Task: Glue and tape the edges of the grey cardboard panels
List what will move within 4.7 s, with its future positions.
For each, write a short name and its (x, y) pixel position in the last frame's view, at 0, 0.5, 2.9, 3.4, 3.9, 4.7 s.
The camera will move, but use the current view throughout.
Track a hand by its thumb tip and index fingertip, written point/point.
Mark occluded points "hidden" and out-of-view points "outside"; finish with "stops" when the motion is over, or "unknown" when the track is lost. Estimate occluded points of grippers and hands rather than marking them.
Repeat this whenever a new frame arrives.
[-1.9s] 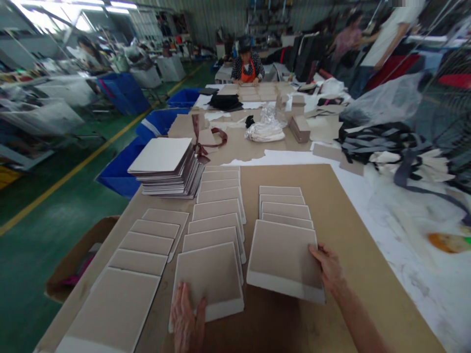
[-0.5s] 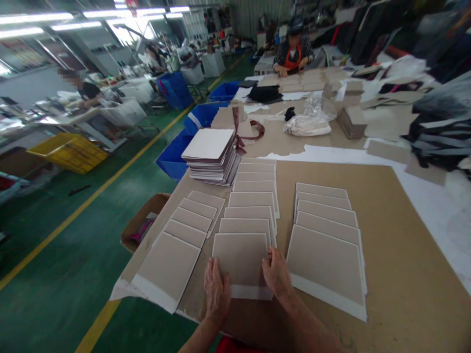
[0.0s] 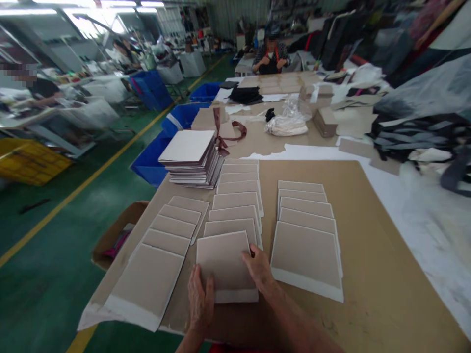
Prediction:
grey cardboard panel with white edges: (226, 267) (304, 285) (308, 274) stops
glue bottle with green nozzle: outside outside hidden hidden hidden (386, 293)
left hand: (208, 277)/(198, 266) (257, 283)/(256, 263) unknown
right hand: (243, 254)/(243, 253) (329, 273)/(326, 265) unknown

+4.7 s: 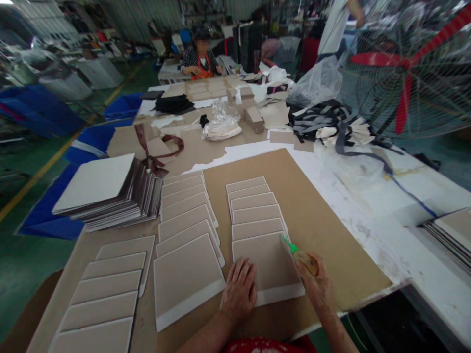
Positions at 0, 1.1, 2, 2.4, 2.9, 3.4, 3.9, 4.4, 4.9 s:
glue bottle with green nozzle: (306, 262) (298, 258) (288, 261) (301, 258) (292, 257) (279, 258) (256, 264) (291, 251) (302, 242)
right hand: (301, 262)/(308, 255) (292, 257)/(295, 254) (282, 261)/(286, 257) (294, 259)/(301, 254) (286, 257)/(291, 254) (274, 259)/(278, 254) (252, 265)/(254, 260) (288, 248)/(297, 246) (295, 240)/(304, 237)

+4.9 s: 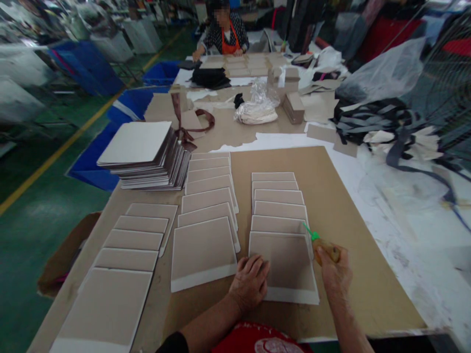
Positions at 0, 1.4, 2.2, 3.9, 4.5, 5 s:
glue bottle with green nozzle: (326, 250) (273, 240) (285, 241) (311, 215) (303, 209) (278, 205)
left hand: (267, 281)/(271, 265) (266, 282)/(271, 265) (267, 281)/(270, 265) (253, 216)/(258, 209) stops
right hand: (320, 247)/(329, 246) (270, 239)/(272, 235) (284, 240)/(287, 237) (307, 211)/(313, 213) (300, 208)/(304, 208) (274, 204)/(277, 204)

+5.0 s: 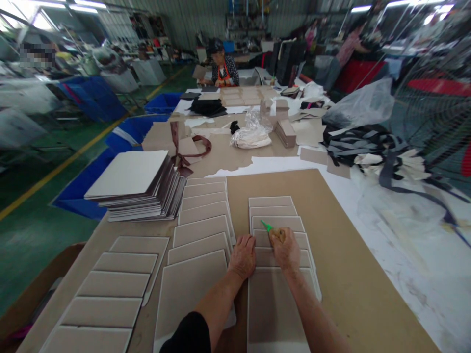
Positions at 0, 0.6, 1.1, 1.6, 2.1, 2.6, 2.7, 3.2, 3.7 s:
glue bottle with green nozzle: (278, 234) (318, 239) (283, 236) (306, 224) (308, 218) (303, 216) (299, 215) (272, 216) (302, 209)
right hand: (274, 234)/(277, 233) (312, 239)/(317, 239) (280, 236)/(283, 234) (301, 222)/(308, 223) (302, 218)/(307, 219) (298, 215)/(303, 216) (294, 216)/(299, 216) (270, 217)/(273, 216) (295, 208)/(302, 208)

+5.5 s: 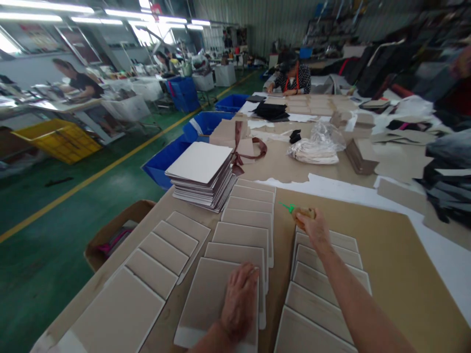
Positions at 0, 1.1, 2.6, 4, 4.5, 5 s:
glue bottle with green nozzle: (304, 215) (281, 192) hidden (248, 191) (279, 199) (285, 213)
left hand: (252, 290)/(262, 273) (213, 300)/(223, 282) (212, 297)/(222, 282) (213, 296)/(223, 284) (211, 298)/(222, 282) (211, 301)/(222, 283)
right hand: (298, 213)/(304, 212) (278, 191)/(281, 190) unknown

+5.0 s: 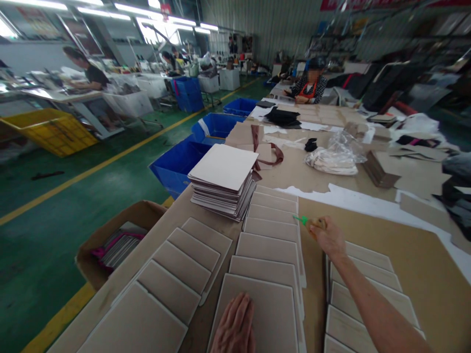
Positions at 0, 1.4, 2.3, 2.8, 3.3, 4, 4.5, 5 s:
glue bottle with green nozzle: (316, 226) (323, 237) (300, 229) (272, 224) (288, 236) (316, 257) (279, 249) (264, 245)
left hand: (243, 326)/(253, 304) (247, 326)/(254, 302) (249, 330)/(255, 303) (253, 331)/(255, 303) (251, 334)/(257, 308) outside/(234, 325) stops
right hand: (312, 225)/(316, 224) (318, 236)/(322, 235) (296, 230)/(300, 229) (269, 226)/(272, 223) unknown

